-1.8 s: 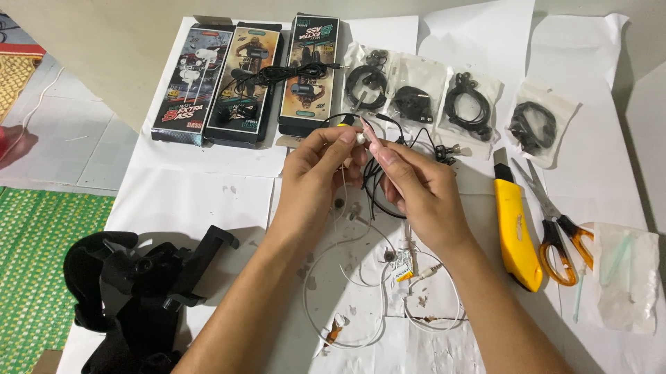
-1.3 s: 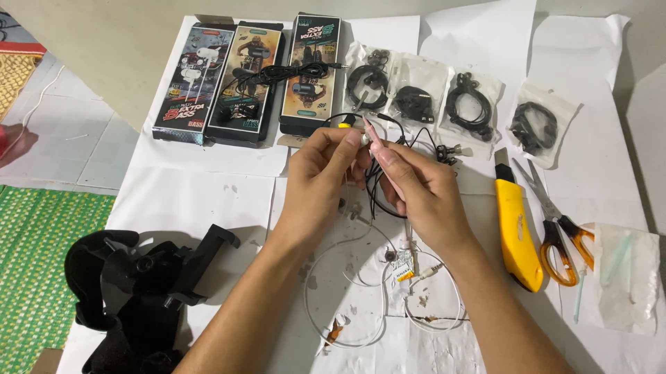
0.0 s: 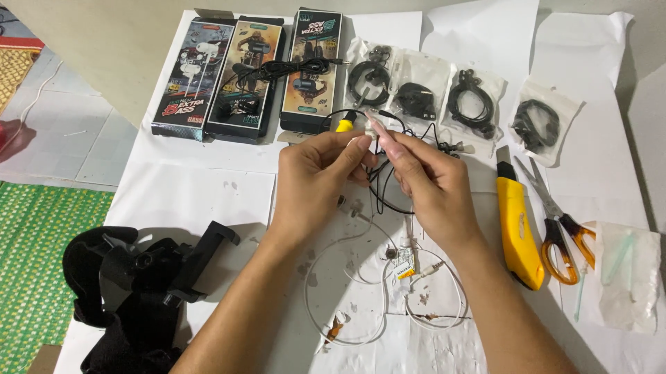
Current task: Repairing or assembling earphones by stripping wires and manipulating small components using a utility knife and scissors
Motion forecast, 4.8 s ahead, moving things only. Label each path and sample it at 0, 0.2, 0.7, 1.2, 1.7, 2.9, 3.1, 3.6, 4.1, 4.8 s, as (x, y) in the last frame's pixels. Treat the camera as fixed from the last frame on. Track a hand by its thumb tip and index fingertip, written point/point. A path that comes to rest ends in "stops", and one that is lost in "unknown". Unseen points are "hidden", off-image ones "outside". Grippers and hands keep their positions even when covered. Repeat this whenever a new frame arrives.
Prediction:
white wired earbud: (370, 135) (372, 137) (373, 132) (370, 135) (379, 142) (373, 142) (378, 140) (382, 140) (383, 145) (371, 143)
small pink tweezers: (382, 135) (382, 136) (385, 133) (396, 158) (399, 167) (379, 148) (385, 143) (402, 161) (402, 158) (399, 136)
left hand: (367, 139)/(372, 134) (370, 141)/(373, 135) (369, 139)/(376, 139) (355, 133)/(375, 149) (362, 133)/(378, 155) (361, 140)/(366, 154) (370, 142)/(371, 159) (365, 138)/(384, 155) (364, 143)/(366, 117) (368, 147)/(370, 124)
right hand: (393, 147)/(378, 131) (388, 146)/(373, 127) (393, 147)/(378, 117) (407, 140)/(383, 132) (401, 139)/(380, 127) (389, 143)/(376, 128) (390, 142)/(378, 128) (405, 135)/(386, 135) (404, 134)/(389, 133) (405, 135)/(392, 129)

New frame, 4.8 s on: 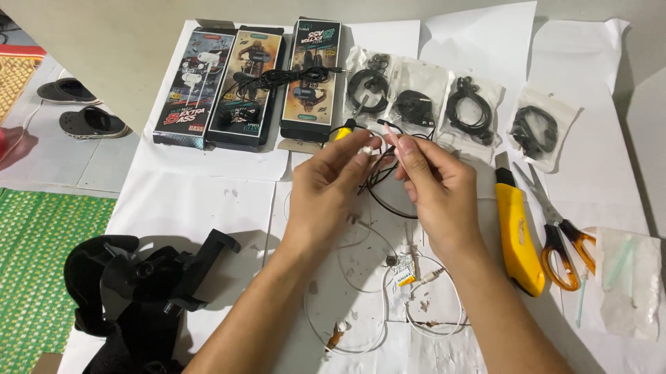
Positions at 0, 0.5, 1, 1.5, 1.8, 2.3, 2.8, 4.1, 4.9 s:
white wired earbud: (369, 151) (366, 144) (378, 148) stops
small pink tweezers: (396, 143) (389, 160) (389, 153) hidden hidden hidden hidden hidden hidden
left hand: (366, 154)/(368, 132) (376, 153)/(365, 133) (384, 158)/(370, 147) (386, 162)/(377, 147) (383, 158)/(372, 148) (381, 160)/(377, 147) (378, 155)/(371, 145) (377, 157)/(378, 156) (375, 155)/(372, 146)
right hand: (403, 142)/(390, 137) (394, 145)/(381, 128) (398, 154)/(384, 132) (395, 159)/(381, 143) (394, 157)/(381, 137) (398, 157)/(378, 137) (399, 153)/(383, 129) (390, 153)/(373, 136) (391, 157)/(376, 140)

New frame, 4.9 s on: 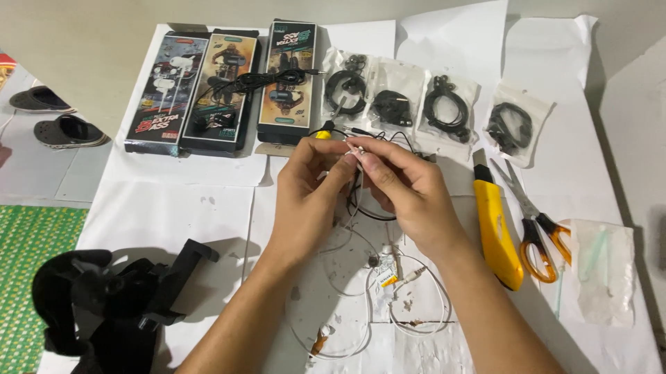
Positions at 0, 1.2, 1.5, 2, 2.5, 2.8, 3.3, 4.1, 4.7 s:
left hand: (352, 157)/(349, 148) (352, 151)/(352, 147) (341, 151)/(338, 137) (344, 149)/(344, 136) (344, 149)/(345, 148) (349, 150)/(347, 144) stops
right hand: (367, 159)/(352, 142) (370, 154)/(357, 140) (374, 153)/(359, 139) (366, 158)/(352, 134) (364, 161)/(353, 139) (369, 160)/(357, 141) (361, 159)/(349, 141) (381, 144)/(368, 130) (374, 152)/(362, 130)

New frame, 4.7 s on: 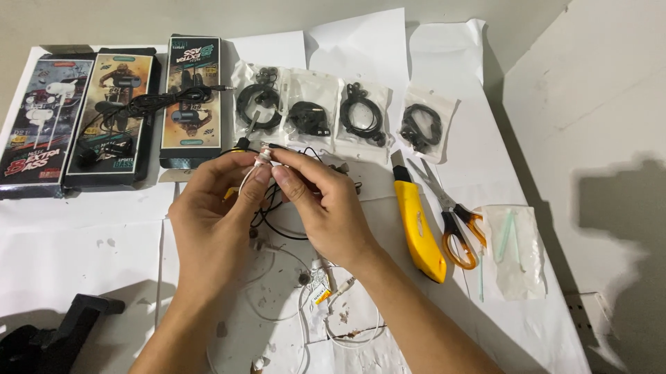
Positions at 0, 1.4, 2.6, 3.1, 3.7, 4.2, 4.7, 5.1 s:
white wired earbud: (264, 158) (266, 161) (264, 165) (265, 164) (264, 164) (264, 169) (262, 174) (244, 165)
left hand: (267, 174)/(255, 158) (265, 168)/(258, 174) (265, 172)/(263, 183) (262, 171)/(262, 179) (264, 171)/(265, 179) (256, 168)/(258, 183) (255, 164)/(259, 185) (242, 162)/(253, 170)
right hand: (280, 169)/(267, 146) (279, 163)/(265, 147) (274, 166)/(256, 152) (275, 167)/(257, 154) (267, 167)/(253, 159) (278, 170)/(265, 164) (277, 171)/(266, 164) (288, 156)/(275, 153)

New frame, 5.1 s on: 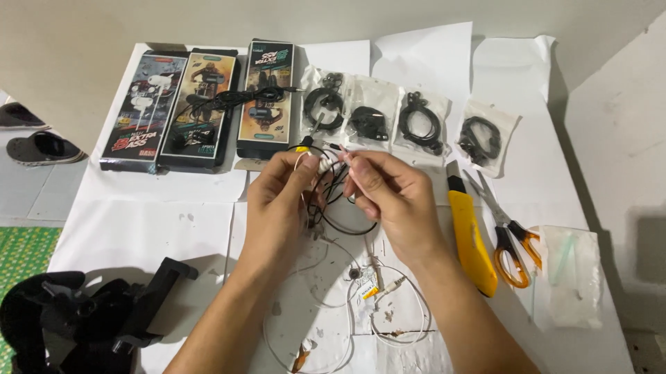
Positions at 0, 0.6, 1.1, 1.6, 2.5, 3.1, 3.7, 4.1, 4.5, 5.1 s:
white wired earbud: (313, 162) (317, 154) (310, 149) (313, 152) (329, 158) (333, 160) (254, 133) (283, 143) (331, 160) (333, 160)
small pink tweezers: (344, 156) (359, 167) (376, 165) (362, 166) (353, 187) stops
left hand: (313, 159)/(320, 167) (305, 152)/(314, 146) (317, 160)/(300, 135) (319, 164)/(309, 143) (331, 166)/(326, 151) (338, 173)/(331, 153) (243, 138)/(265, 131) (273, 146)/(287, 147) (323, 165)/(327, 161) (330, 170)/(328, 162)
right hand: (357, 157)/(343, 153) (372, 154)/(346, 140) (378, 152)/(343, 142) (374, 150)/(351, 173) (348, 169)/(332, 141) (348, 169)/(332, 142) (352, 168)/(334, 143) (356, 164)/(333, 143) (349, 173)/(334, 148) (350, 174)/(336, 150)

